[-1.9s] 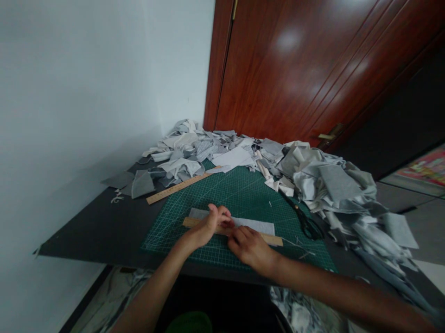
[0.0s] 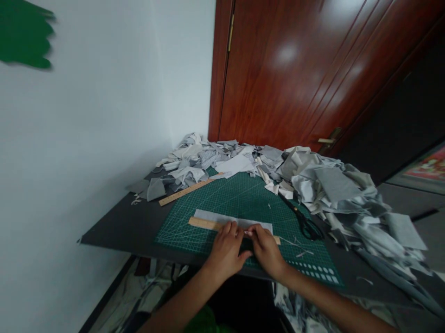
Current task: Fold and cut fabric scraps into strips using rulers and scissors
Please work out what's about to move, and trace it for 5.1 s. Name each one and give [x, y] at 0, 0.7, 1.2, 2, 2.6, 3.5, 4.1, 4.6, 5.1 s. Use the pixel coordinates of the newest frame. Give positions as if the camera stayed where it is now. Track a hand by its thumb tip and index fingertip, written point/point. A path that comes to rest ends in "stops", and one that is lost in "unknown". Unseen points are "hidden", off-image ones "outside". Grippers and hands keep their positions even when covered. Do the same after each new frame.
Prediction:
pink tailor's chalk: [250, 233] [213, 230] [212, 232] [209, 232] hidden hidden hidden hidden hidden
left hand: [252, 253]/[244, 233] [272, 284]/[252, 234] [274, 284]/[249, 234] [275, 289]/[248, 235] stops
right hand: [251, 231]/[247, 234] [218, 230]/[212, 235] [215, 240]/[218, 240] [212, 238]/[214, 239] [202, 235]/[206, 236] [193, 231]/[195, 233] [209, 237]/[210, 237] [192, 231]/[195, 233] [208, 237]/[211, 238]

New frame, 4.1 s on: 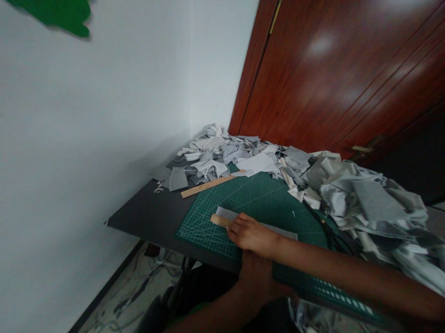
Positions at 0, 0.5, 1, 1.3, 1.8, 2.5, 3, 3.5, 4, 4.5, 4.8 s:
pink tailor's chalk: hidden hidden hidden [239, 226] [276, 203] [288, 213] [288, 213] [277, 215] hidden hidden hidden
left hand: [301, 305]/[272, 239] [299, 307]/[268, 237] [298, 303]/[271, 240] [299, 300]/[273, 236] [291, 283]/[262, 231] [287, 273]/[264, 230] [286, 275]/[263, 231] [285, 277]/[261, 232] [267, 252]/[267, 236] [266, 249]/[271, 234] [283, 267]/[262, 234]
right hand: [232, 236]/[232, 236] [214, 227]/[216, 229] [231, 236]/[234, 237] [245, 231]/[237, 230] [277, 199]/[274, 202] [288, 212]/[286, 214] [287, 210]/[283, 215] [274, 214]/[275, 219] [255, 259]/[253, 254] [236, 259]/[230, 246] [223, 185]/[218, 181]

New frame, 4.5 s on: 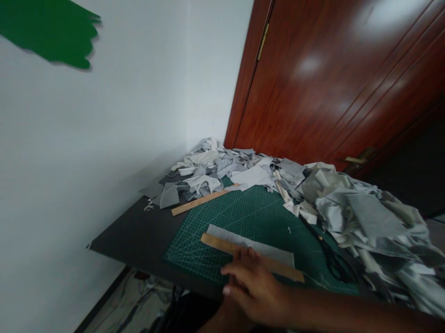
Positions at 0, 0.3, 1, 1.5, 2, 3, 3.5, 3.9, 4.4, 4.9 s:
wooden ruler: [201, 201] [200, 201] [233, 210] [250, 241] [249, 244] [248, 242] [248, 240] [252, 244] [254, 248] [255, 248]
left hand: [262, 273]/[266, 255] [281, 294]/[257, 254] [287, 298]/[258, 253] [290, 304]/[258, 253] [289, 305]/[257, 252] [281, 313]/[259, 248] [281, 318]/[259, 248] [288, 327]/[258, 251] stops
right hand: [227, 287]/[220, 271] [217, 201]/[213, 196] [245, 211]/[244, 216] [264, 245]/[262, 246] [256, 240]/[259, 244] [273, 249]/[272, 242] [282, 229]/[277, 228] [277, 247]/[278, 245] [274, 254]/[274, 253] [274, 254]/[273, 254]

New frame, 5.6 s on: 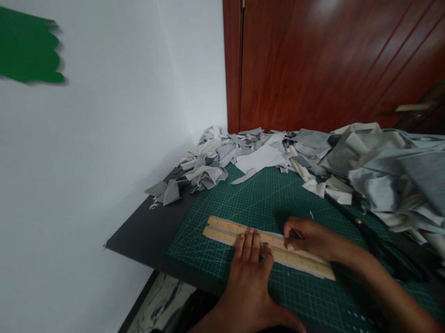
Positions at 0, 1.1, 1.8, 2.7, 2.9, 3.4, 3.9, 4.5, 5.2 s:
wooden ruler: [264, 239] [259, 233] [254, 230] [261, 235] stops
left hand: outside/[271, 245] [296, 323]/[269, 243] [297, 329]/[270, 242] [299, 331]/[269, 244] outside/[269, 245] outside/[269, 245] outside/[271, 246] outside/[272, 246] outside/[271, 247]
right hand: [288, 246]/[287, 243] [337, 263]/[332, 239] [332, 258]/[330, 238] [319, 253]/[330, 243] [321, 255]/[330, 243] [317, 253]/[329, 244] [280, 259]/[286, 241] [278, 252]/[284, 240] [278, 253]/[283, 239]

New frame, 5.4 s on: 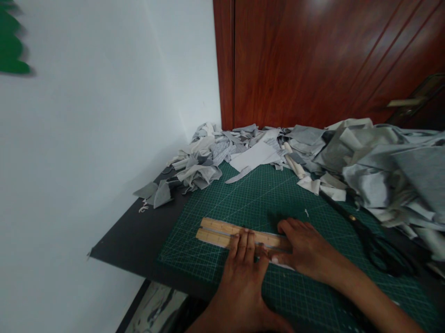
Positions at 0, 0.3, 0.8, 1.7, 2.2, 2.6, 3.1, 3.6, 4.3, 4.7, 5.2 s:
pink tailor's chalk: hidden hidden hidden hidden hidden hidden [273, 247] [240, 229] [211, 214] [212, 216] [216, 217]
left hand: outside/[266, 249] outside/[266, 248] outside/[266, 243] outside/[262, 235] [292, 326]/[261, 236] [289, 324]/[263, 238] [290, 327]/[265, 239] [272, 268]/[268, 238] [300, 332]/[263, 239] stops
right hand: [274, 255]/[279, 239] [274, 255]/[279, 239] [299, 210]/[302, 219] [281, 241]/[285, 237] [281, 240]/[283, 237] [281, 239]/[284, 237] [268, 257]/[264, 244] outside [214, 213]/[210, 218] [212, 215]/[209, 221] [216, 214]/[214, 222]

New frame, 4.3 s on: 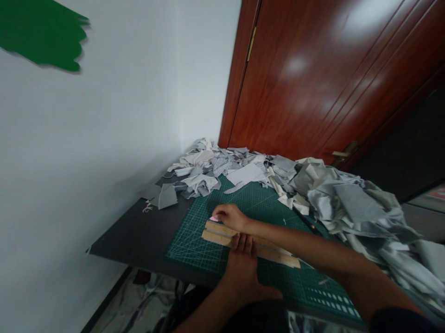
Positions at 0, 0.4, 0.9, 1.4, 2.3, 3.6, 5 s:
pink tailor's chalk: [214, 218] [214, 220] [217, 221] [227, 224] [213, 220] [239, 227] [265, 232]
left hand: [285, 301]/[256, 240] [285, 302]/[255, 240] [286, 301]/[255, 240] [286, 299]/[255, 240] [284, 299]/[254, 239] [283, 296]/[254, 239] [281, 293]/[257, 238]
right hand: [216, 218]/[213, 221] [214, 219]/[212, 224] [217, 219]/[215, 225] [228, 221]/[224, 227] [215, 218]/[211, 223] [240, 225]/[238, 230] [266, 230]/[262, 237]

